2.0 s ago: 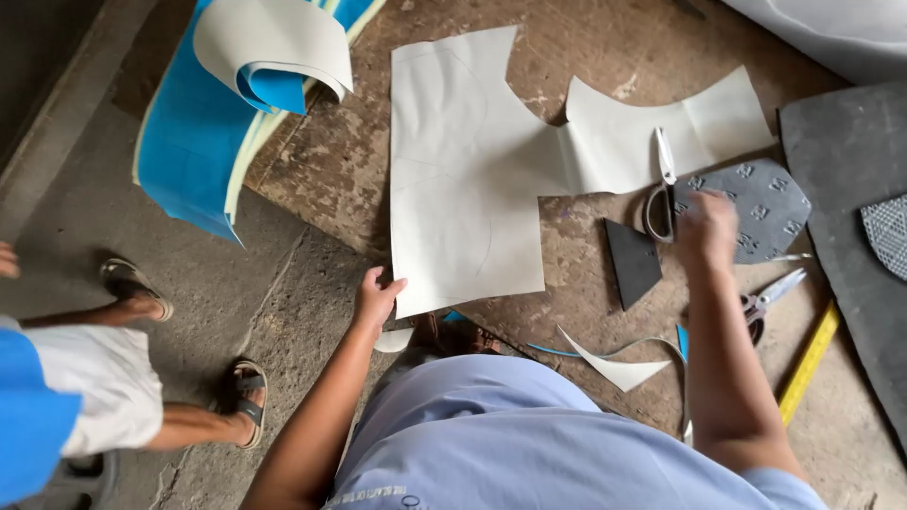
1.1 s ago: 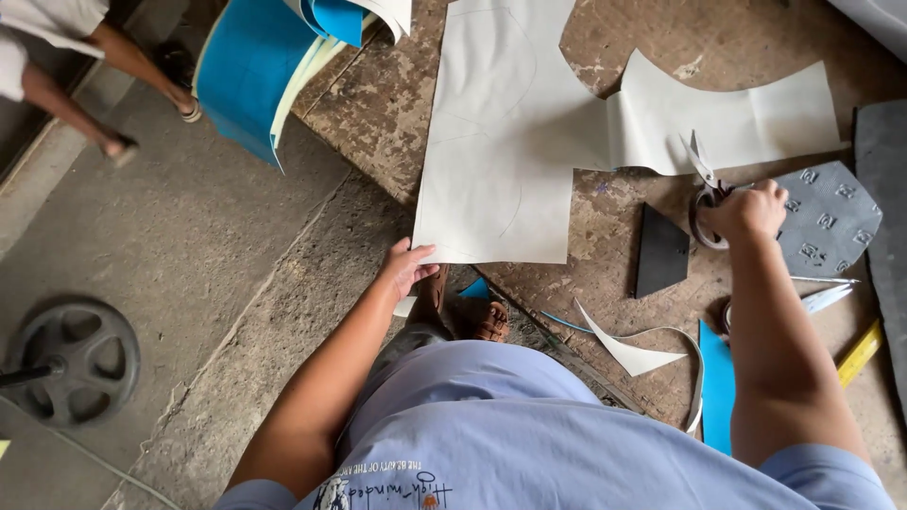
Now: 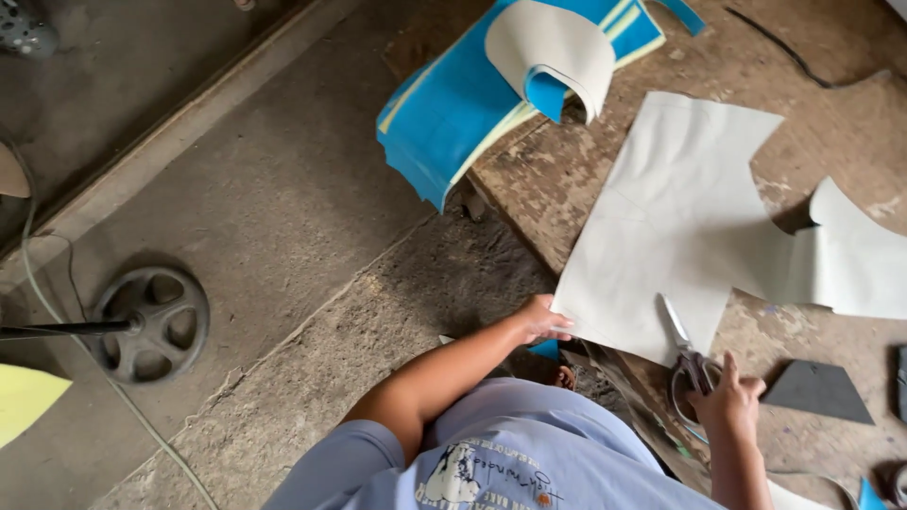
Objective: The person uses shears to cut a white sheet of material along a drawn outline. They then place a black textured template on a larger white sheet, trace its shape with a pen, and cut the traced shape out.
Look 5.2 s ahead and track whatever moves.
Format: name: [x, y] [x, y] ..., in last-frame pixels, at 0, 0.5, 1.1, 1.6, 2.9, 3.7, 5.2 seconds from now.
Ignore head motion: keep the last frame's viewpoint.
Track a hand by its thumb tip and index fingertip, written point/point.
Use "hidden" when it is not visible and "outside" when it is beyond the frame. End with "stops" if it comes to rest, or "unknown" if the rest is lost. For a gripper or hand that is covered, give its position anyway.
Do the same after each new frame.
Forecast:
large dark-handled shears: [689, 356] [664, 411] [648, 367] [647, 360] [676, 310] [690, 298] [682, 246]
large irregular white sheet: [723, 241] [720, 225] [721, 230] [717, 230] [725, 219] stops
left hand: [575, 324]/[573, 310] [584, 321]/[562, 305] [587, 343]/[580, 327] [576, 338]/[574, 325] [573, 334]/[572, 320] [648, 319]/[644, 258] [646, 317]/[642, 266]
right hand: [689, 397]/[732, 353] [638, 423]/[652, 413] [654, 367]/[622, 367] [649, 350]/[624, 367] [671, 303]/[660, 320] [677, 299]/[676, 314] [669, 255]/[669, 255]

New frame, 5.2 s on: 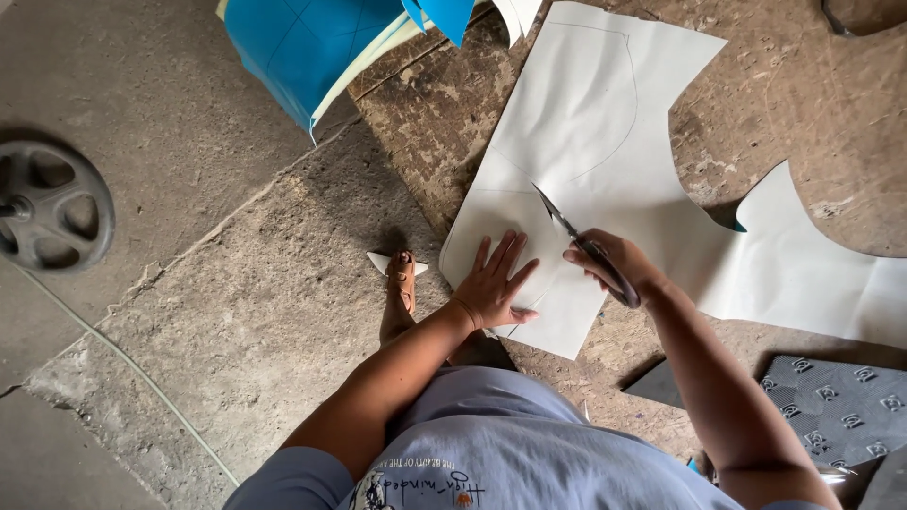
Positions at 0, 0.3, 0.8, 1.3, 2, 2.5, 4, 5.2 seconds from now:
large dark-handled shears: [585, 246] [579, 236] [569, 218] [551, 192] [564, 237] [609, 310] [569, 378] [573, 380]
large irregular white sheet: [645, 227] [647, 219] [640, 215] [644, 216] [658, 243] stops
rounded white panel with blue backing: hidden hidden hidden hidden [479, 258] [503, 230] [524, 266] [513, 308]
left hand: [535, 312]/[538, 261] [535, 312]/[539, 260] [534, 313]/[538, 259] [532, 316]/[537, 260] [442, 273]/[441, 257] [455, 197]/[464, 177] [474, 227]/[498, 181] [468, 263]/[503, 216]
right hand: [567, 256]/[573, 249] [563, 244]/[567, 247] [550, 229]/[559, 225] [529, 203]/[541, 197] [547, 228]/[545, 251] [591, 303]/[578, 302] [556, 385]/[548, 359] [546, 392]/[554, 366]

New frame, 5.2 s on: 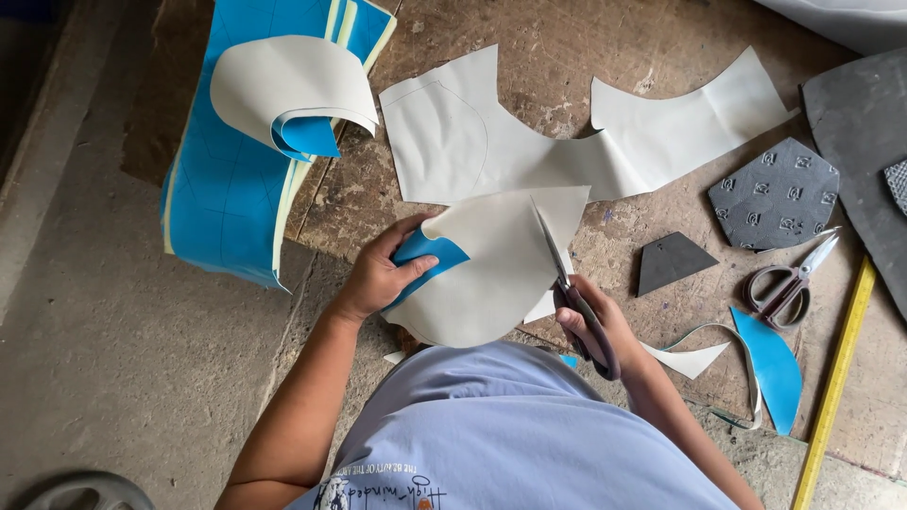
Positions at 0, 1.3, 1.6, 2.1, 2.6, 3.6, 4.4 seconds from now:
large dark-handled shears: [570, 290] [568, 222] [598, 202] [547, 297] [554, 292] [567, 281] [572, 290]
rounded white panel with blue backing: [485, 266] [500, 235] [447, 222] [461, 229] [486, 166] [521, 204] [496, 245]
left hand: [434, 261]/[431, 214] [466, 274]/[482, 224] [394, 228]/[381, 213] [429, 248]/[413, 224] [435, 208]/[419, 176] [463, 247]/[447, 197] [437, 267]/[438, 211]
right hand: [558, 311]/[552, 293] [565, 243]/[552, 200] [569, 228]/[588, 190] [534, 296]/[534, 295] [547, 311]/[534, 282] [553, 302]/[544, 280] [559, 317]/[548, 281]

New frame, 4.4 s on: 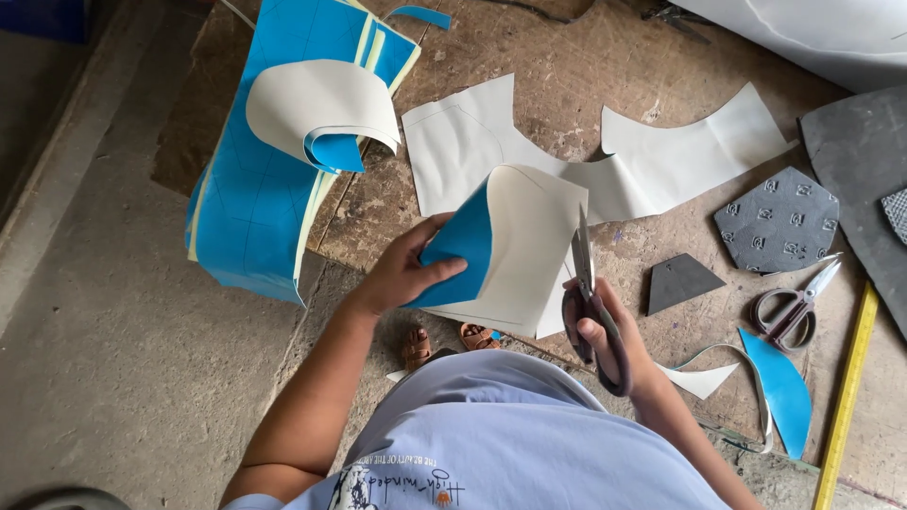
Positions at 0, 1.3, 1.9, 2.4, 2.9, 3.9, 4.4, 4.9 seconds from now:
large dark-handled shears: [590, 297] [562, 311] [583, 300] [579, 298] [587, 286] [620, 261] [629, 234] [638, 217]
rounded white panel with blue backing: [517, 252] [482, 187] [513, 191] [521, 193] [534, 208] [487, 202] [511, 254] [507, 228]
left hand: [461, 271]/[462, 219] [455, 221]/[453, 186] [498, 264]/[479, 237] [492, 269]/[483, 239] [497, 284]/[496, 235] [364, 185]/[471, 172] [384, 201]/[497, 211] [471, 228]/[493, 194]
right hand: [578, 322]/[565, 290] [542, 337]/[545, 304] [567, 324]/[555, 287] [565, 316]/[552, 290] [575, 305]/[564, 282] [569, 277]/[584, 229] [590, 272]/[596, 226] [608, 186]/[644, 157]

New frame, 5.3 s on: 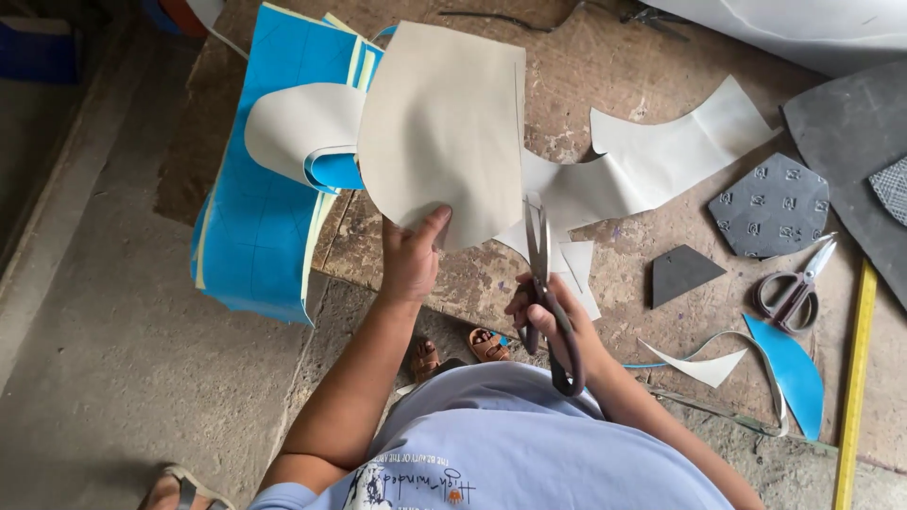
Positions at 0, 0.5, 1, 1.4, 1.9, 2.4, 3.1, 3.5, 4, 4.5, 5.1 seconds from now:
large dark-handled shears: [543, 290] [574, 276] [579, 275] [589, 274] [603, 278] [611, 269] [608, 276] [587, 330] [571, 316] [612, 340] [730, 342]
large irregular white sheet: [567, 191] [567, 191] [567, 191] [567, 191] [567, 191] [567, 191] [567, 191] [567, 191] [567, 191] [567, 191] [596, 203]
rounded white panel with blue backing: [446, 135] [501, 135] [506, 140] [518, 146] [538, 174] [548, 205] [458, 228] [452, 221] [463, 212] [306, 122] [312, 128]
left hand: [444, 212]/[426, 188] [477, 221]/[462, 184] [478, 225]/[468, 196] [489, 239]/[484, 211] [502, 264]/[501, 234] [500, 276]/[505, 250] [418, 240]/[408, 205] [400, 247]/[392, 217] [422, 220]/[418, 223] [273, 151]/[230, 140] [486, 243]/[471, 224]
right hand: [529, 306]/[520, 279] [552, 289]/[549, 262] [556, 291]/[555, 261] [568, 282]/[560, 270] [583, 276]/[577, 278] [594, 266]/[588, 253] [608, 268]/[589, 271] [583, 319]/[572, 327] [555, 309]/[552, 322] [591, 331]/[598, 333] [712, 339]/[719, 332]

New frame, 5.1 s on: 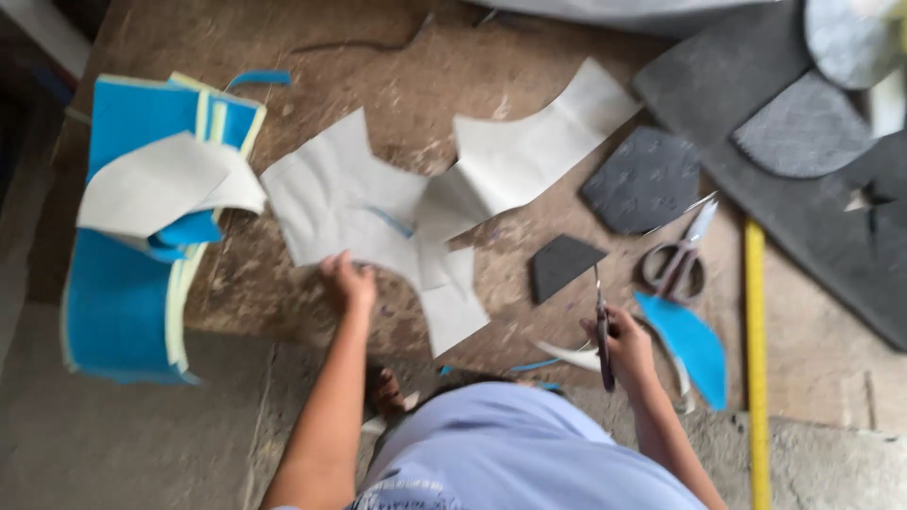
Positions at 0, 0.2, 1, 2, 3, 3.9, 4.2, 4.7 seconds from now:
large dark-handled shears: [602, 323] [647, 310] [565, 290] [501, 331] [466, 294] [486, 300] [492, 303] [483, 292]
large irregular white sheet: [418, 213] [423, 211] [432, 204] [478, 232] [474, 220] [488, 196] stops
angular white panel with blue backing: hidden hidden hidden hidden [384, 280] [368, 250] [373, 263] [348, 200]
left hand: [368, 266]/[349, 250] [328, 253]/[306, 247] [345, 228]/[329, 235] [438, 335]/[425, 335] [435, 341]/[422, 329] [378, 289]/[355, 281] [368, 313]/[321, 282] [381, 272]/[334, 258]
right hand: [582, 323]/[594, 314] [629, 314]/[636, 304] [546, 299]/[558, 285] [486, 329]/[495, 352] [445, 286]/[459, 304] [464, 298]/[480, 310] [475, 313]/[486, 315] [477, 299]/[469, 297]

